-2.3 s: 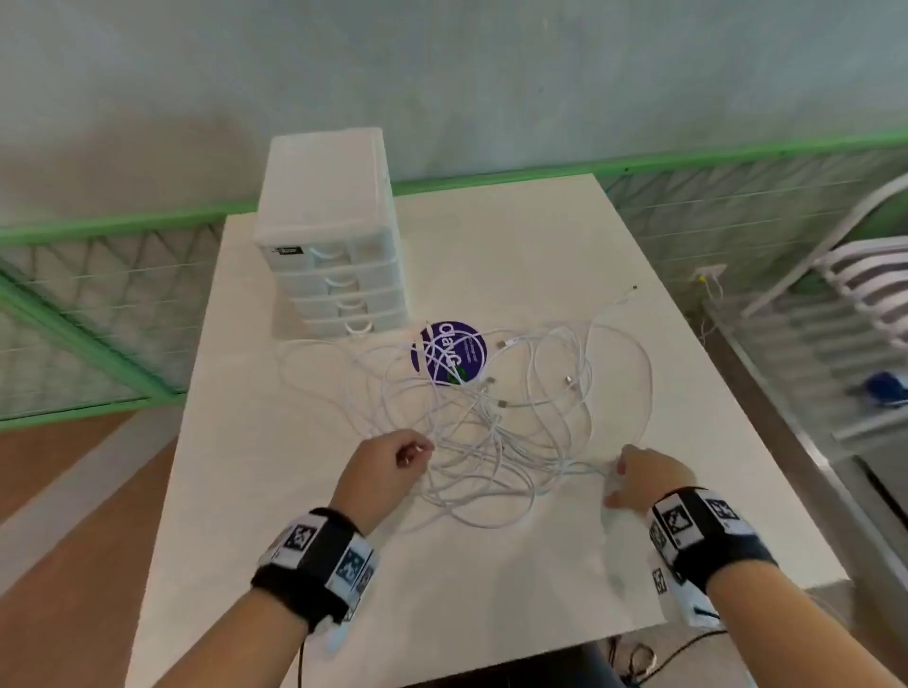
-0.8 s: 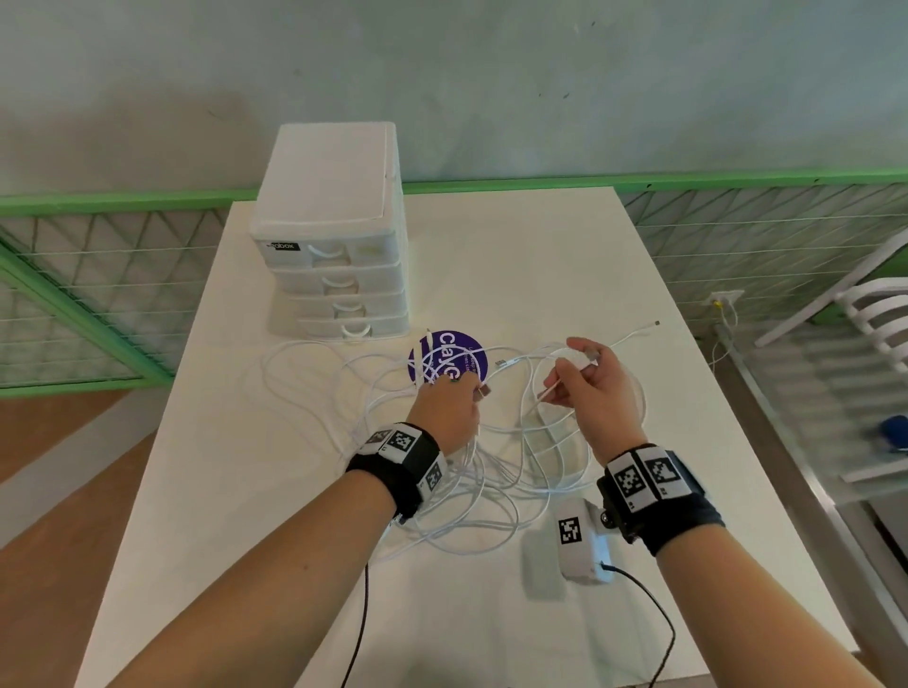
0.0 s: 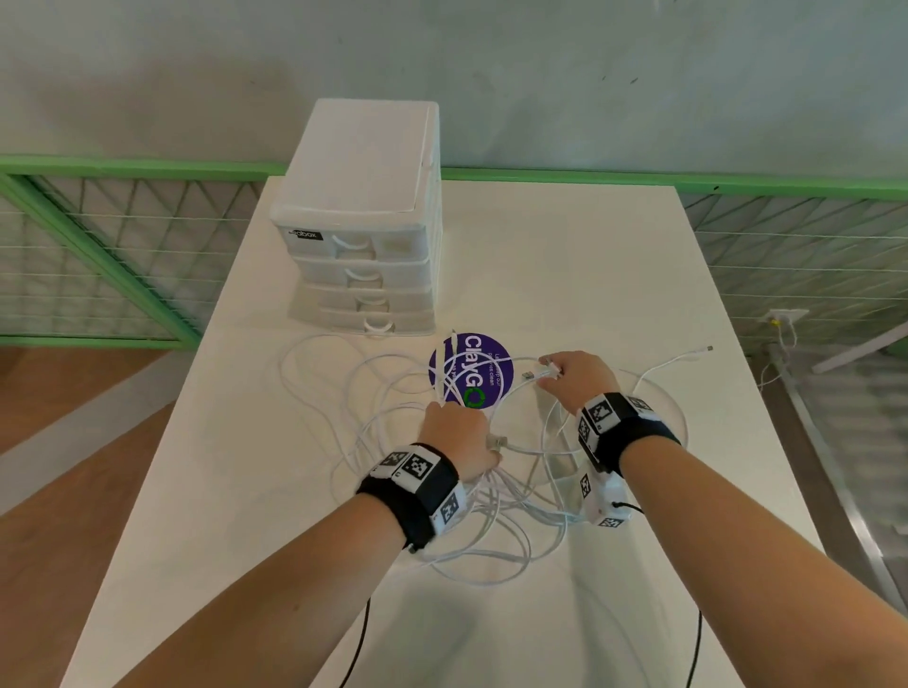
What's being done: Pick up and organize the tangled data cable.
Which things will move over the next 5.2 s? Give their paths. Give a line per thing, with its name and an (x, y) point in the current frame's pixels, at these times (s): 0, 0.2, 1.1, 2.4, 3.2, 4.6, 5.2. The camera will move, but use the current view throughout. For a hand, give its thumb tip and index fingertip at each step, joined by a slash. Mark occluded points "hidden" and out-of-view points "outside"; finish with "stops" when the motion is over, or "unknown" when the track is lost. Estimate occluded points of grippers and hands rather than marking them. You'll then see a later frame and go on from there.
tangled white data cables: (499, 454) (488, 450) (464, 476) (494, 463) (500, 451) (518, 469) (526, 452)
left hand: (500, 444)/(473, 442) (493, 415)/(476, 429) (439, 309)/(446, 325) (484, 307)/(507, 293) (487, 295)/(507, 307) (507, 239)/(545, 268) (462, 207)/(505, 235)
right hand: (542, 376)/(541, 362) (542, 360)/(548, 368) (470, 441)/(487, 446) (488, 311)/(489, 340) (495, 312)/(469, 288) (479, 402)/(473, 390) (489, 458)/(494, 368)

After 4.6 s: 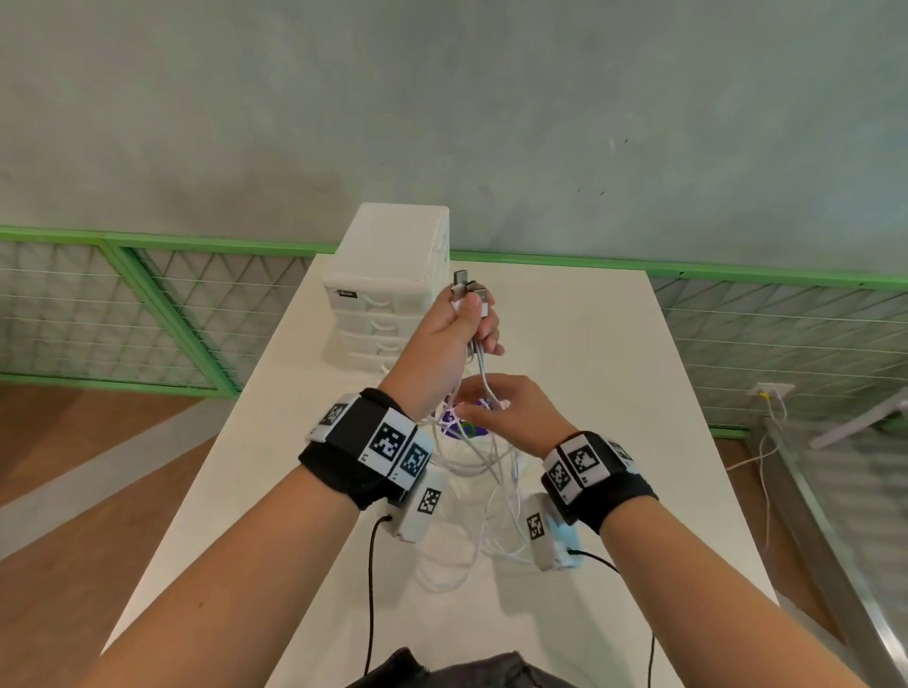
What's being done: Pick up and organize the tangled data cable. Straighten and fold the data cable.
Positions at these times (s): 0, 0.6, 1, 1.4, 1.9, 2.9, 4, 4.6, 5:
tangled white data cables: (480, 451) (487, 443) (485, 452) (483, 453) (477, 452) (467, 474) (455, 472) (459, 458) (457, 451)
left hand: (471, 294)/(493, 310) (442, 273)/(464, 288) (437, 264)/(461, 277) (471, 280)/(491, 296) (432, 279)/(453, 298) (393, 326)/(345, 291) (448, 342)/(403, 372) (459, 326)/(445, 360) (447, 329)/(443, 356)
right hand: (459, 410)/(455, 401) (466, 457)/(477, 396) (469, 421)/(477, 385) (445, 463)/(418, 441) (457, 451)/(459, 402) (458, 375)/(449, 393) (465, 445)/(478, 394) (449, 419)/(469, 390) (444, 398)/(440, 393)

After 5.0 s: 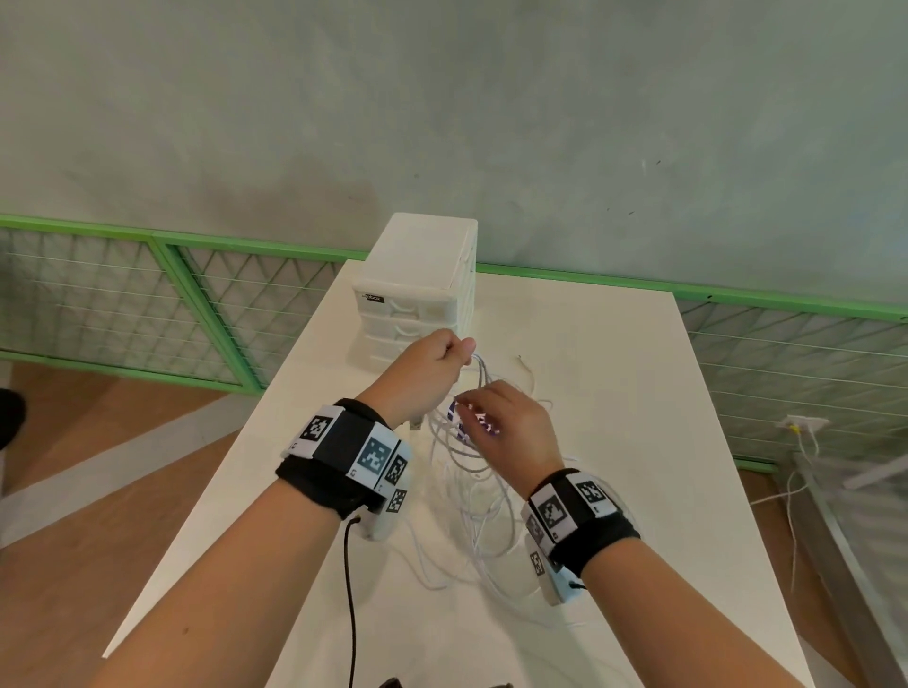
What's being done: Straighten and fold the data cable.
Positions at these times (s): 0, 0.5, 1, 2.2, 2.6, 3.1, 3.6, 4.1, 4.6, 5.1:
tangled white data cables: (472, 457) (467, 407) (481, 424) (483, 411) (478, 409) (471, 426) (487, 405) (456, 427) (459, 428) (458, 400)
left hand: (470, 337)/(464, 363) (415, 299)/(421, 332) (421, 320)/(425, 352) (459, 375)/(439, 385) (463, 375)/(450, 377) (469, 360)/(430, 394) (408, 408)/(391, 414) (409, 338)/(399, 357) (454, 346)/(436, 370) (410, 295)/(417, 319)
right hand: (463, 404)/(459, 399) (493, 472)/(454, 451) (512, 466)/(504, 428) (525, 373)/(498, 333) (489, 380)/(486, 376) (484, 389)/(487, 384) (566, 336)/(564, 337) (494, 474)/(475, 472) (495, 408)/(479, 396) (457, 445)/(435, 412)

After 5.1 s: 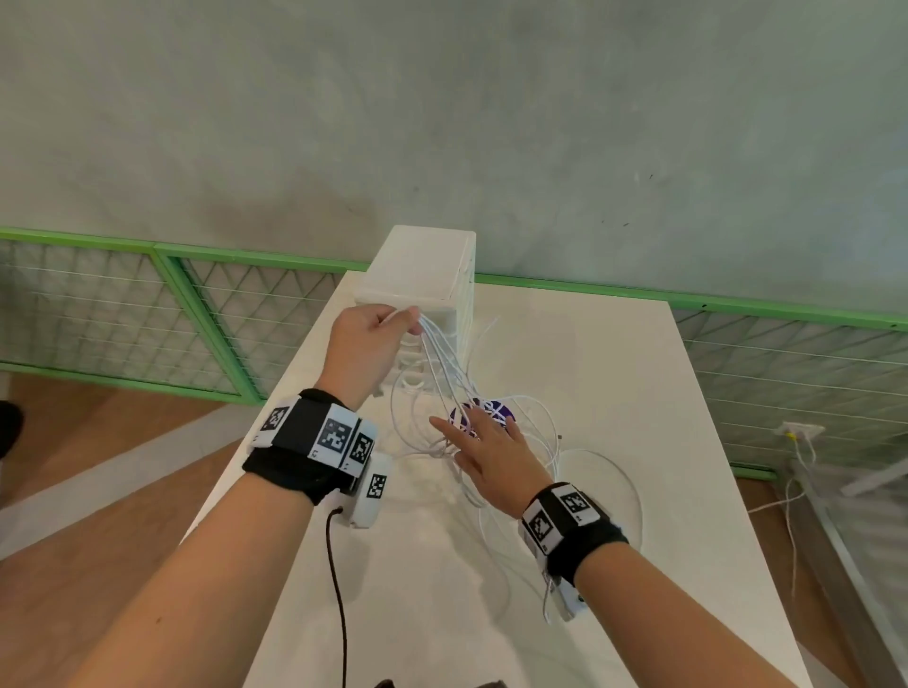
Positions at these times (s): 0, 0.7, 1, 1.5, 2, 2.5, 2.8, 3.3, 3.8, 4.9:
tangled white data cables: (458, 409) (476, 452) (481, 439) (472, 471) (477, 421) (483, 443) (486, 434) (491, 431) (491, 431) (484, 421)
left hand: (412, 306)/(419, 330) (504, 411)/(484, 427) (540, 505)/(518, 489) (477, 400)/(457, 428) (433, 315)/(434, 348) (482, 323)/(479, 359) (439, 331)/(441, 361) (462, 406)/(450, 413) (454, 384)/(443, 407) (436, 331)/(438, 356)
right hand: (458, 453)/(435, 420) (521, 353)/(498, 347) (521, 360)/(498, 355) (494, 402)/(481, 380) (450, 435)/(480, 360) (454, 438)/(459, 439) (480, 426)/(507, 387) (498, 359)/(499, 369) (526, 361)/(553, 343) (493, 407)/(506, 418)

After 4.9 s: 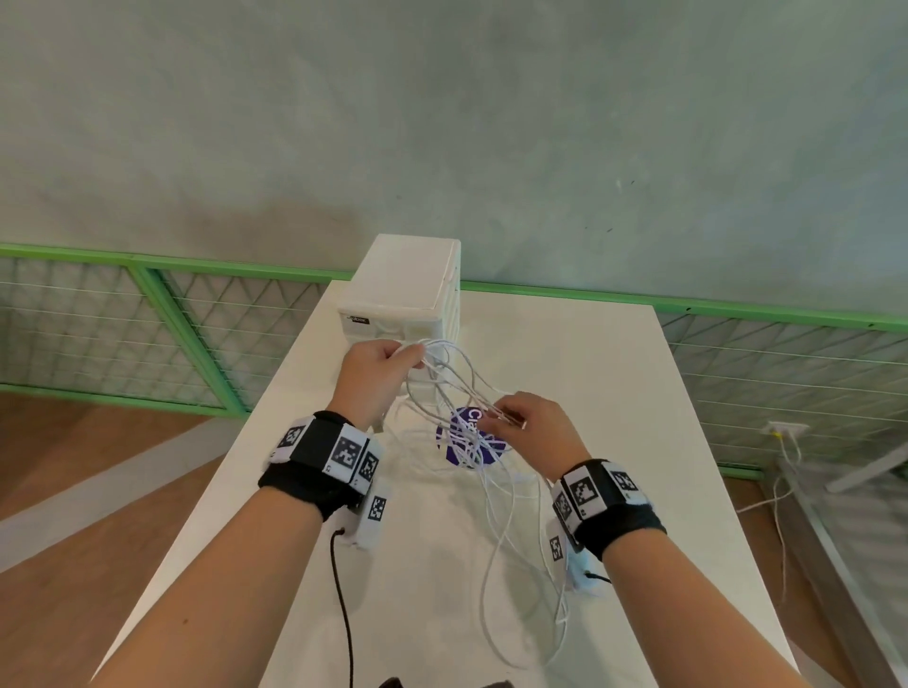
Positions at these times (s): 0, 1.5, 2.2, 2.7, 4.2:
tangled white data cables: (471, 433) (477, 433) (474, 430) (517, 416) (505, 421)
left hand: (420, 342)/(422, 368) (420, 317)/(436, 340) (462, 304)/(468, 343) (433, 273)/(444, 313) (460, 292)/(479, 306)
right hand: (480, 418)/(493, 429) (515, 402)/(514, 380) (458, 455)/(485, 367) (500, 478)/(535, 400) (500, 333)/(487, 342)

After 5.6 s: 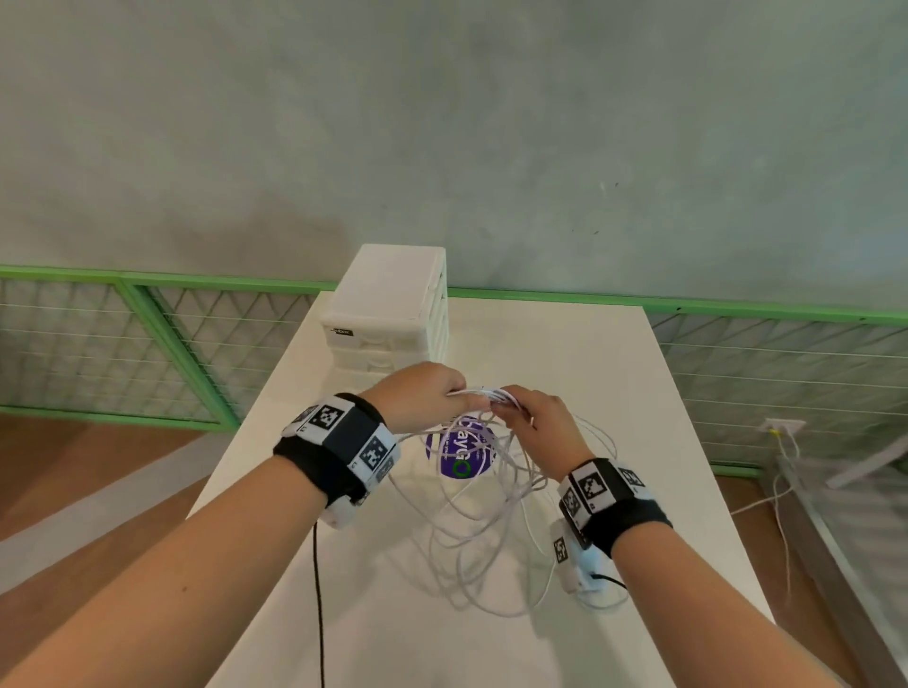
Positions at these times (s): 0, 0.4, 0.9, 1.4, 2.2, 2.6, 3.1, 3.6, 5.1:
tangled white data cables: (485, 461) (481, 441) (467, 440) (476, 428) (460, 428) (462, 446) (462, 445) (461, 432) (462, 433)
left hand: (487, 396)/(445, 410) (423, 359)/(394, 393) (444, 363)/(413, 393) (429, 394)/(396, 408) (417, 355)/(410, 390) (441, 366)/(422, 400) (462, 429)/(424, 444) (417, 397)/(394, 415) (421, 403)/(388, 430)
right hand: (492, 403)/(490, 405) (519, 397)/(511, 396) (499, 369)/(485, 372) (552, 360)/(544, 359) (468, 460)/(474, 439) (464, 462)/(472, 450) (474, 422)/(475, 429) (488, 413)/(484, 421) (497, 391)/(497, 397)

